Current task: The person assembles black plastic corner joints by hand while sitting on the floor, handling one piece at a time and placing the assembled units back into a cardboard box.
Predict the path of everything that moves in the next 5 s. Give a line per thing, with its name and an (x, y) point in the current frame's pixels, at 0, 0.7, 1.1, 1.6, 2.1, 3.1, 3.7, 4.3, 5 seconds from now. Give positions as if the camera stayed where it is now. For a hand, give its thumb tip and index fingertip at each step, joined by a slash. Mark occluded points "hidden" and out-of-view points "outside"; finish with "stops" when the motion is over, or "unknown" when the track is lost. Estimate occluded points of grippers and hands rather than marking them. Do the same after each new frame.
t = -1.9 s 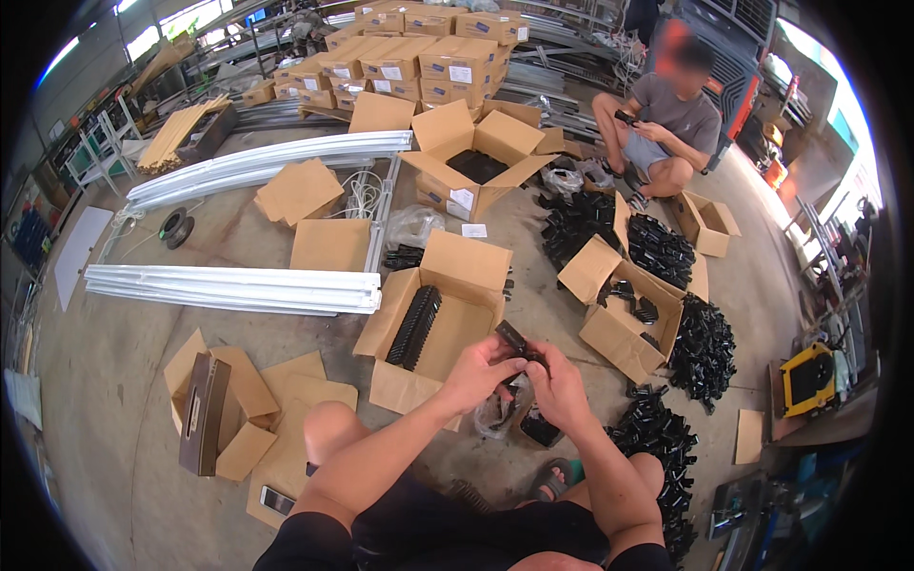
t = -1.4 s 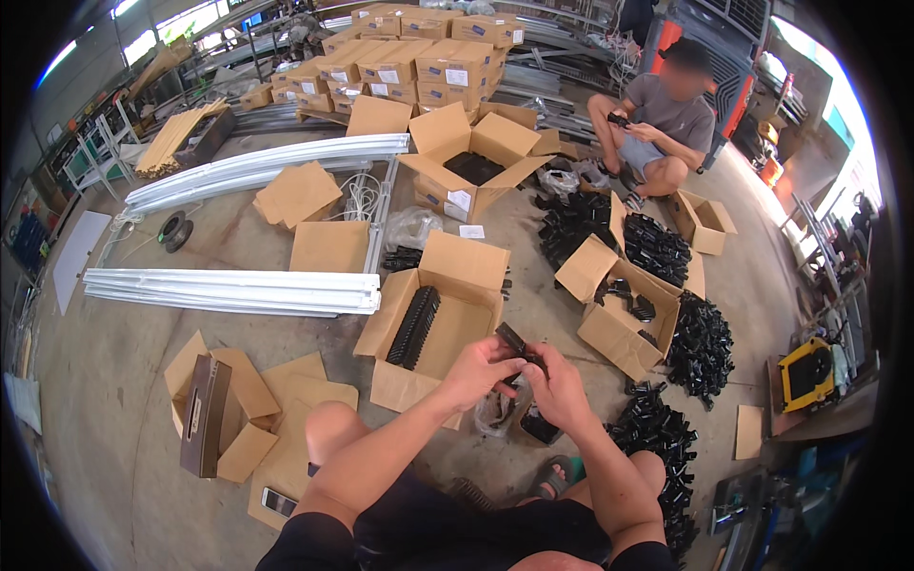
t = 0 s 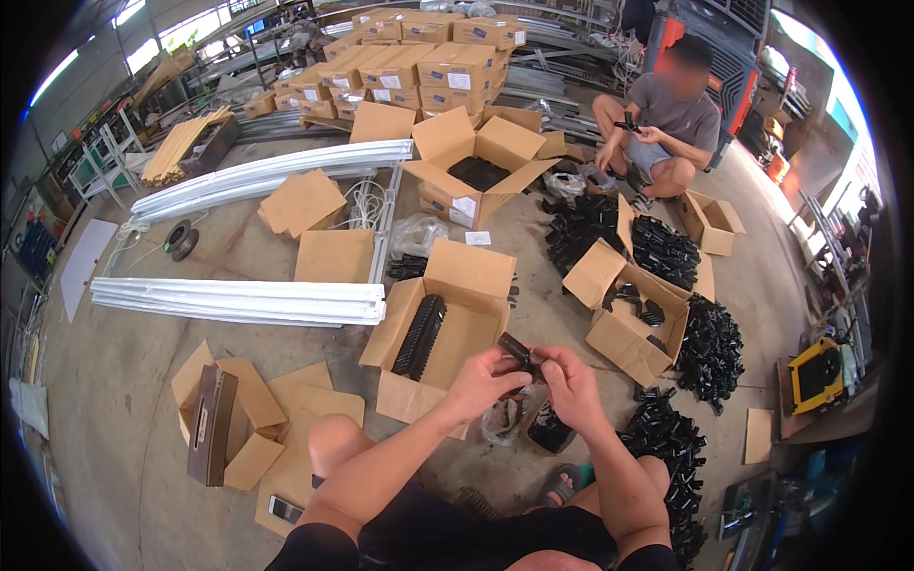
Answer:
black T-shaped corner joint: (523, 357) (522, 359) (513, 345) (464, 312) (489, 335) (526, 383) (523, 405) (522, 482) (550, 382)
black joint half-shell: hidden hidden hidden (542, 365) (535, 347) (523, 373) (519, 405) hidden hidden
left hand: (526, 377)/(530, 353) (526, 380)/(529, 351) (508, 352)/(510, 333) (455, 312)/(460, 300) (472, 321)/(487, 322) (518, 381)/(528, 362) (513, 410)/(526, 397) (516, 490)/(548, 455) (540, 399)/(542, 371)
right hand: (546, 363)/(540, 355) (544, 365)/(537, 356) (574, 331)/(560, 339) (552, 367)/(554, 365) (543, 356)/(544, 349) (531, 405)/(545, 367) (555, 408)/(554, 367) (550, 503)/(525, 473) (547, 392)/(554, 365)

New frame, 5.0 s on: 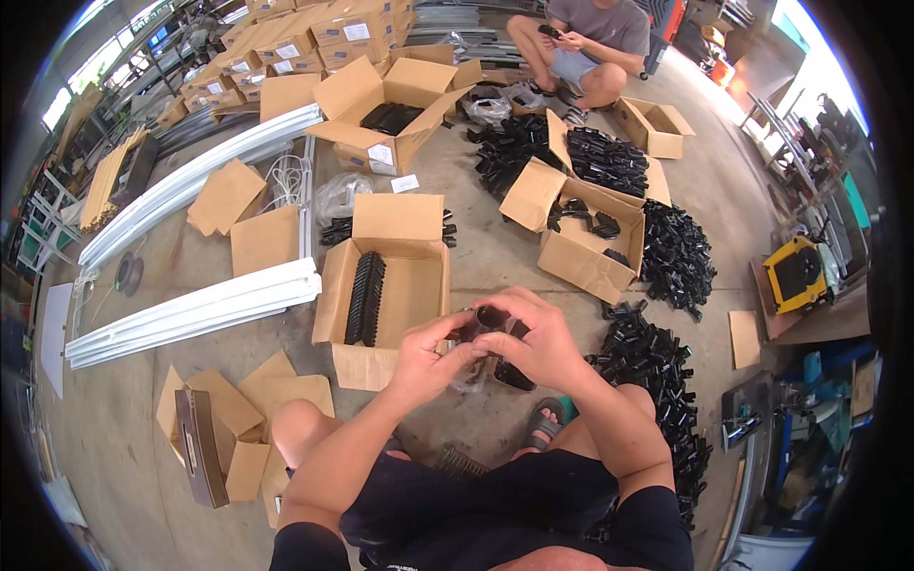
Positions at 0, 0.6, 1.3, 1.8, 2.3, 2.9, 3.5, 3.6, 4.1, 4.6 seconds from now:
black T-shaped corner joint: (486, 328) (485, 327) (482, 328) (481, 336) (478, 335) (480, 336) (445, 320) (442, 321) (453, 332) (467, 343)
left hand: (479, 348)/(476, 317) (481, 350)/(481, 317) (477, 350)/(480, 320) (477, 343)/(483, 322) (479, 339)/(483, 319) (477, 329)/(488, 318) (445, 317)/(452, 309) (445, 328)/(448, 314) (460, 345)/(451, 323) (469, 359)/(461, 336)
right hand: (482, 342)/(484, 310) (480, 339)/(482, 311) (478, 337)/(482, 305) (475, 328)/(480, 303) (478, 324)/(480, 303) (481, 310)/(480, 300) (518, 347)/(518, 346) (520, 351)/(518, 347) (526, 313)/(529, 310) (489, 336)/(487, 325)

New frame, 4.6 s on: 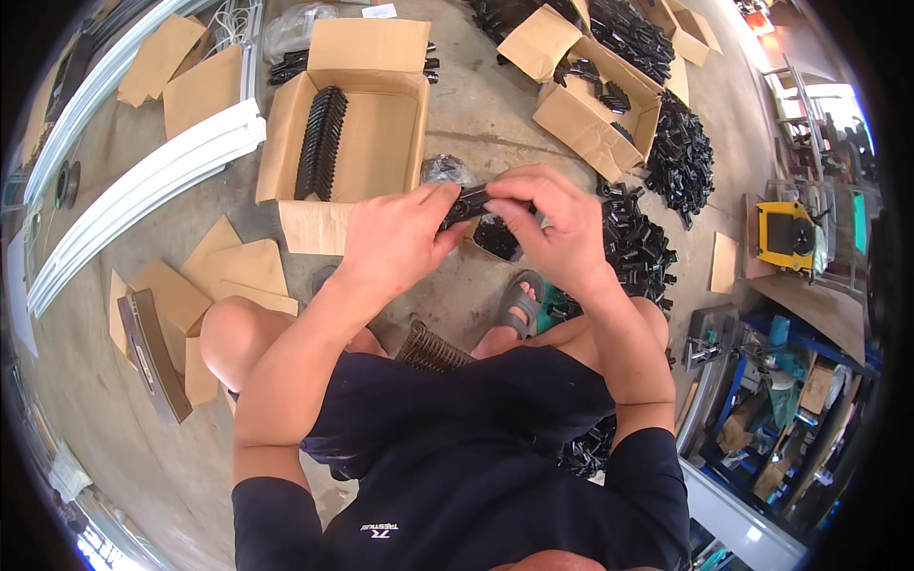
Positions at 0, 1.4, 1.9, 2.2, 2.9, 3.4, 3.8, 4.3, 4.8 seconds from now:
black T-shaped corner joint: (466, 207) (453, 187) (454, 182) (438, 174) (361, 143) (417, 165) (440, 178) (445, 173) (438, 165)
left hand: (462, 228)/(454, 195) (463, 212)/(458, 183) (465, 196)/(453, 169) (434, 156)/(423, 141) (332, 116)/(340, 115) (397, 137)/(400, 128) (425, 152)/(423, 145) (436, 147)/(432, 143) (435, 148)/(423, 144)
right hand: (500, 203)/(500, 187) (483, 194)/(471, 160) (486, 179)/(473, 153) (471, 161)/(471, 157) (434, 210)/(434, 207) (488, 153)/(485, 141) (478, 175)/(475, 162) (473, 155)/(470, 152) (462, 161)/(458, 156)

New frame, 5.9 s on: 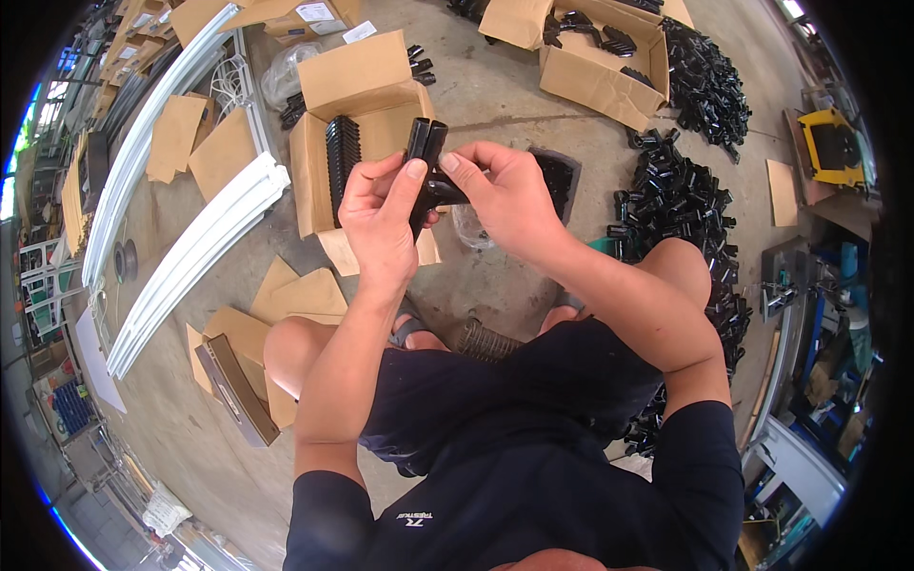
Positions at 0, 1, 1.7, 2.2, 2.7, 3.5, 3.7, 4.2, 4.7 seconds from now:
black T-shaped corner joint: (426, 176) (425, 178) (423, 179) (416, 181) (417, 181) (406, 182) (405, 174) (447, 130) (436, 185)
left hand: (413, 165)/(404, 158) (409, 168)/(399, 162) (406, 166)/(397, 161) (398, 172)/(391, 163) (402, 172)/(393, 164) (385, 166)/(386, 160) (381, 156)/(386, 154) (451, 211)/(424, 118) (440, 205)/(437, 162)
right hand: (446, 168)/(445, 176) (442, 169)/(447, 174) (444, 172)/(448, 169) (436, 174)/(443, 169) (440, 176)/(448, 168) (427, 185)/(432, 182) (435, 193)/(424, 165) (492, 114)/(468, 116) (463, 171)/(456, 150)

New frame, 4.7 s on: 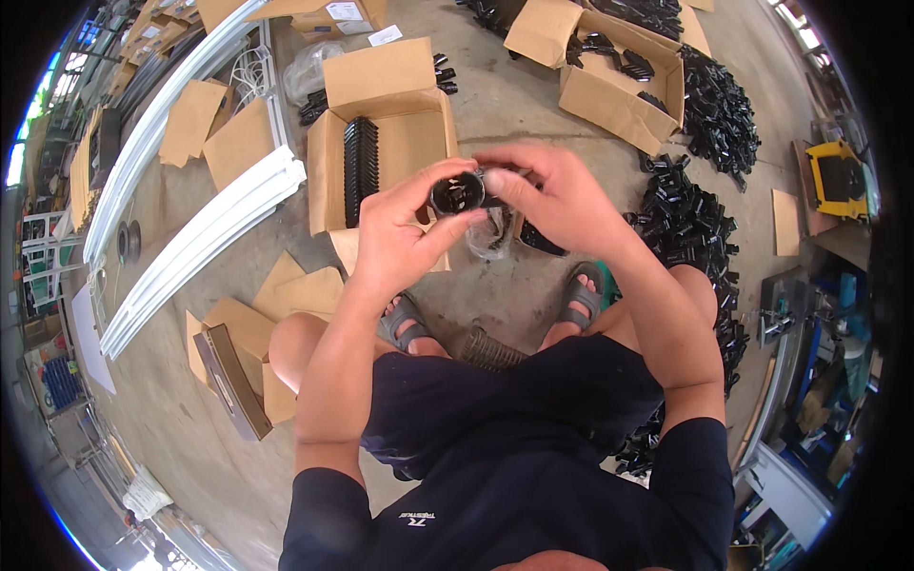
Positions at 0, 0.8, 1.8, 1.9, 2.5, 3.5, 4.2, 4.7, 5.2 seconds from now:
black T-shaped corner joint: (461, 193) (462, 185) (480, 192) (481, 192) (487, 180) (437, 365) (327, 380) (359, 357) (424, 255)
left hand: (464, 213)/(465, 170) (465, 197)/(457, 149) (481, 218)/(479, 184) (483, 220)/(481, 186) (497, 192)/(500, 173) (431, 368)/(432, 307) (306, 377)/(313, 344) (348, 356)/(351, 319) (430, 251)/(435, 241)
right hand: (490, 181)/(484, 160) (500, 208)/(488, 159) (491, 194)/(486, 164) (491, 195)/(487, 165) (499, 163)/(496, 147) (563, 246)/(540, 206) (595, 375)/(598, 319) (558, 182)/(561, 182) (544, 201)/(545, 197)

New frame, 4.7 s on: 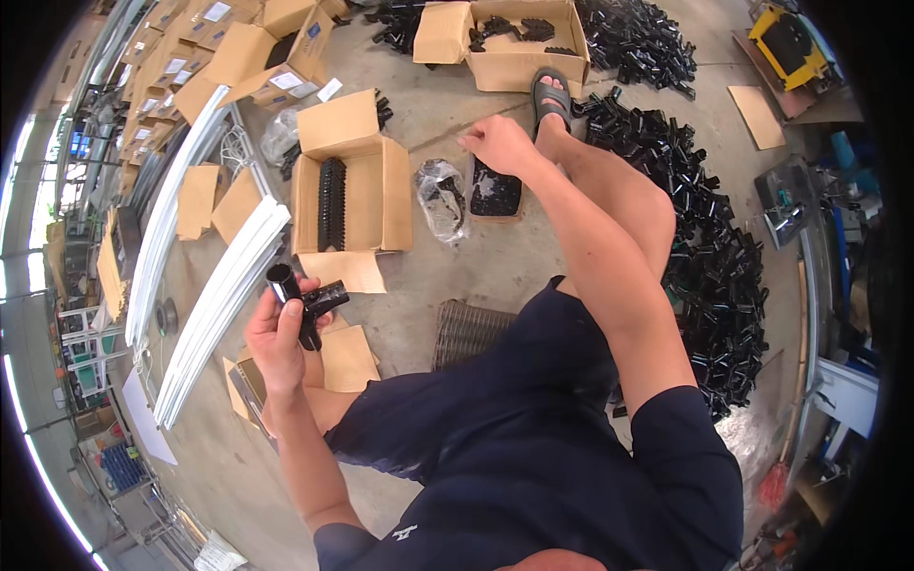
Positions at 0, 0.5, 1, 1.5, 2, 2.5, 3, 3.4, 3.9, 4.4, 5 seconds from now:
black T-shaped corner joint: (303, 303) (363, 233) (395, 226) (411, 227) (410, 234) (409, 234) (401, 218) (393, 214) (358, 218) (353, 226) (391, 224)
small black bolt: hidden hidden hidden (424, 200) (407, 221) hidden hidden hidden hidden hidden hidden
left hand: (292, 300)/(293, 275) (365, 228)/(371, 221) (400, 233)/(390, 220) (412, 243)/(397, 239) (419, 247)/(409, 233) (419, 245)/(408, 231) (412, 230)/(402, 208) (401, 217)/(385, 204) (346, 209)/(343, 211) (340, 216)/(340, 218) (381, 215)/(375, 217)
right hand: (461, 144)/(470, 144) (494, 177)/(496, 174) (495, 182)/(495, 174) (432, 200)/(425, 189) (421, 234)/(411, 224) (424, 230)/(412, 214) (415, 207)/(408, 196) (404, 194)/(402, 187) (460, 244)/(463, 239) (446, 235)/(445, 232) (404, 206)/(404, 207)

